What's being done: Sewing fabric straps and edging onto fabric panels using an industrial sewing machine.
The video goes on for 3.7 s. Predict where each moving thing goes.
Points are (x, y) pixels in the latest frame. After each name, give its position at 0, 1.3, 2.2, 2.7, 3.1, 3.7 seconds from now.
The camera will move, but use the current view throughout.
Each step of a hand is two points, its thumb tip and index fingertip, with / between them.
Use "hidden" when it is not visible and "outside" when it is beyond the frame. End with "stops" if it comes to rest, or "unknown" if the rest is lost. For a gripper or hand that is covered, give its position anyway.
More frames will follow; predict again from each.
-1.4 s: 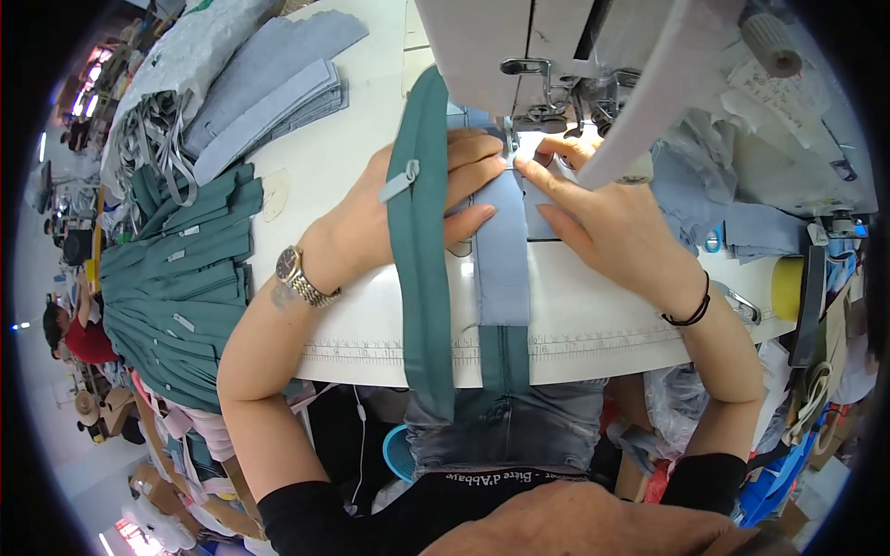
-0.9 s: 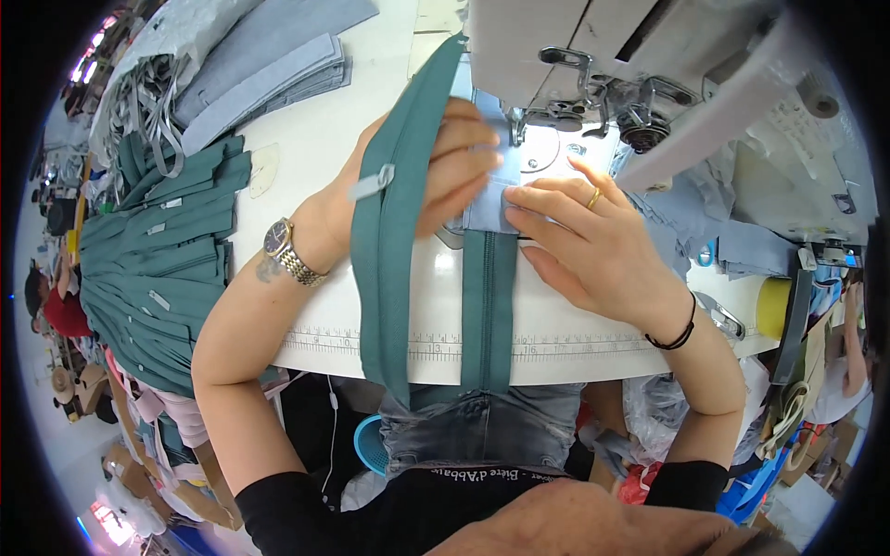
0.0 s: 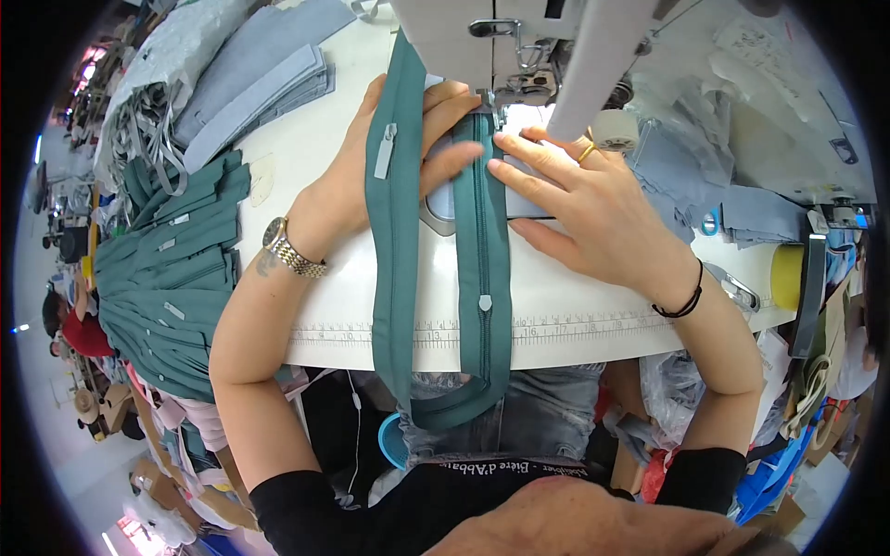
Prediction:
long blue-gray fabric strip: (761, 214) (761, 214) (785, 222) (746, 244) (444, 235) (391, 240)
small blue-gray fabric square: hidden (633, 212) (633, 212) (633, 212) (633, 212) (551, 241)
left hand: (465, 152)/(466, 104) (456, 206)/(482, 190) (726, 211)/(728, 207) (638, 259)/(663, 245) (325, 294)/(337, 270) (516, 300)/(540, 242)
right hand: (528, 222)/(499, 165) (739, 228)/(750, 210) (755, 235)/(774, 210) (744, 217)/(755, 195) (729, 237)/(738, 223) (546, 285)/(544, 273)

